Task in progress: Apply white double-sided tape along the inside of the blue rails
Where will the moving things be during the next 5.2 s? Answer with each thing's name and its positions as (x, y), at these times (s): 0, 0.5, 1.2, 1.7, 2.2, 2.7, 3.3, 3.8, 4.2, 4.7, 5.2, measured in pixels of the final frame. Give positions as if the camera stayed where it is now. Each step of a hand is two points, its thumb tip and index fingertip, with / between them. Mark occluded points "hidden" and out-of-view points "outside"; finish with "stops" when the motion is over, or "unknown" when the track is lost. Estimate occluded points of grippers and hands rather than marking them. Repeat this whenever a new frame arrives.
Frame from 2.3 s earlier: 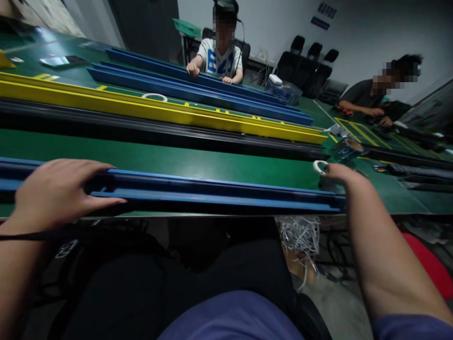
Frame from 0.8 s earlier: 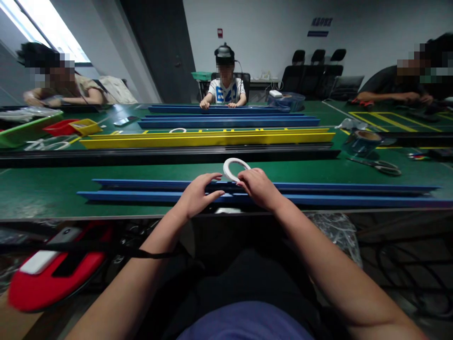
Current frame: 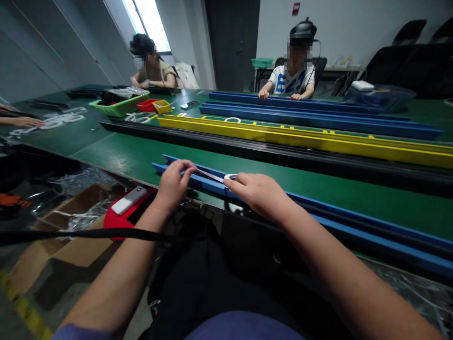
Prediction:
white double-sided tape roll: (233, 178) (222, 168) (232, 165) (218, 159) (235, 146) (242, 163) (239, 165) stops
long blue channel rail: (258, 206) (258, 206) (258, 206) (242, 190) (232, 192) (229, 194) (229, 195) (230, 197) (230, 199) (227, 203) (233, 200)
left hand: (192, 168)/(192, 170) (164, 160)/(161, 159) (171, 164)/(162, 161) (159, 165)/(158, 167) (149, 171)/(153, 173) (150, 171)/(151, 172) (152, 170)/(154, 175) (153, 168)/(156, 173) (151, 169)/(153, 173) (148, 173)/(152, 171) (154, 169)/(154, 158)
right hand: (238, 189)/(227, 183) (219, 176)/(213, 174) (221, 178)/(223, 180) (218, 163)/(214, 164) (238, 145)/(232, 140) (241, 151)/(236, 150) (237, 154)/(233, 154) (237, 155)/(233, 154) (236, 155)/(232, 155) (233, 160)/(228, 157) (233, 158)/(228, 157)

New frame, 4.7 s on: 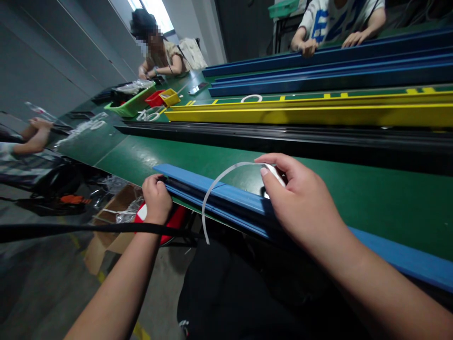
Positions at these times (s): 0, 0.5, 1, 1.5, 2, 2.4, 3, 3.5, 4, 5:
white double-sided tape roll: (273, 175) (267, 170) (264, 166) (260, 174) (268, 157) (265, 158) (269, 156) (256, 168) (241, 184) hidden
long blue channel rail: (253, 210) (260, 203) (277, 198) (290, 204) stops
left hand: (159, 182)/(164, 178) (166, 176)/(165, 162) (170, 168)/(173, 155) (231, 178)/(232, 185) (169, 175)/(168, 172) (205, 169)/(209, 160) (175, 176)/(175, 171) (180, 163)/(174, 158) (180, 170)/(176, 167) (184, 169)/(175, 165)
right hand: (263, 171)/(254, 164) (262, 163)/(253, 160) (258, 159)/(251, 155) (253, 159)/(245, 159) (265, 145)/(254, 147) (258, 156)/(247, 157) (260, 152)/(249, 150) (249, 171)/(242, 169) (242, 197)/(242, 197) (243, 193)/(243, 189)

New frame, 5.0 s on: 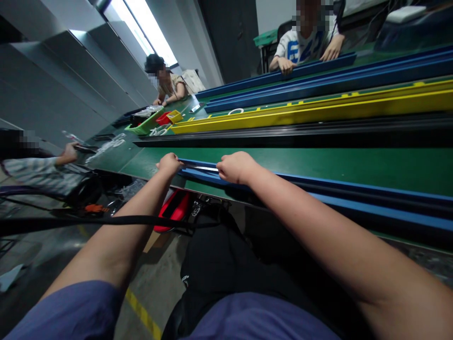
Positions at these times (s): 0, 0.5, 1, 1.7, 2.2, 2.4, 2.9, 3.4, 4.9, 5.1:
left hand: (185, 165)/(178, 162) (184, 166)/(178, 163) (184, 166)/(179, 164) (187, 166)/(179, 167) (187, 168)/(180, 165) (186, 168)/(181, 160) (186, 167)/(186, 159) (187, 166)/(191, 162) (201, 169)/(203, 168) (203, 168)/(205, 168)
right hand: (221, 171)/(223, 171) (222, 171)/(224, 171) (223, 172)/(225, 171) (223, 173)/(224, 172) (222, 170)/(221, 168) (225, 172)/(222, 170) (235, 173)/(230, 172) (239, 173)/(237, 176) (238, 176)/(237, 177) (237, 177)/(235, 177)

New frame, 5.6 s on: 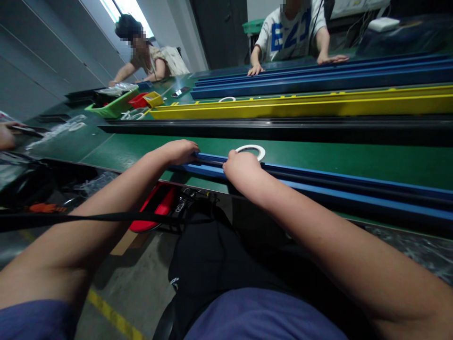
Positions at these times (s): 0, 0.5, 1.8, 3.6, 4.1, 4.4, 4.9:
white double-sided tape roll: (250, 153) (249, 153) (264, 156) hidden hidden hidden (417, 187)
left hand: (196, 159)/(196, 160) (203, 161)/(203, 161) (217, 163)/(218, 162) (215, 163)/(217, 159) (222, 165)/(225, 162) (226, 165)/(227, 163) (238, 167)/(238, 165)
right hand: (235, 169)/(231, 169) (234, 169)/(231, 168) (265, 169)/(248, 163) unknown

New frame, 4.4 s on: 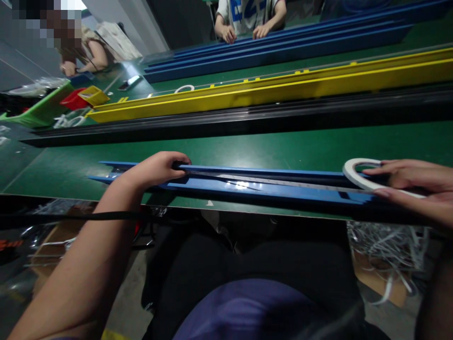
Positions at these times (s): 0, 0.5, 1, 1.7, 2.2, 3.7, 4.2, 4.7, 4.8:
white double-sided tape roll: hidden (373, 176) (372, 177) (372, 175) (372, 176) hidden hidden (421, 185) (416, 180)
left hand: (186, 173)/(189, 168) (198, 174)/(200, 169) (200, 175)/(203, 169) (207, 173)/(210, 169) (218, 174)/(220, 171) (185, 172)/(186, 169) stops

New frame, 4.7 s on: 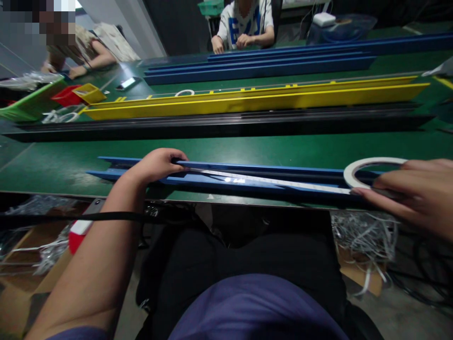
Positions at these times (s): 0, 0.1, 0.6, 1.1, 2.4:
white double-sided tape roll: (379, 176) (376, 172) (370, 171) (370, 170) (368, 174)
left hand: (187, 169)/(187, 166) (186, 169)/(187, 166) (186, 169)/(190, 163) (188, 169)/(190, 163) (207, 170)/(213, 164)
right hand: (362, 195)/(372, 192) (359, 191)/(370, 189) (364, 189)/(363, 176) (370, 188)/(363, 177) (368, 189)/(362, 185)

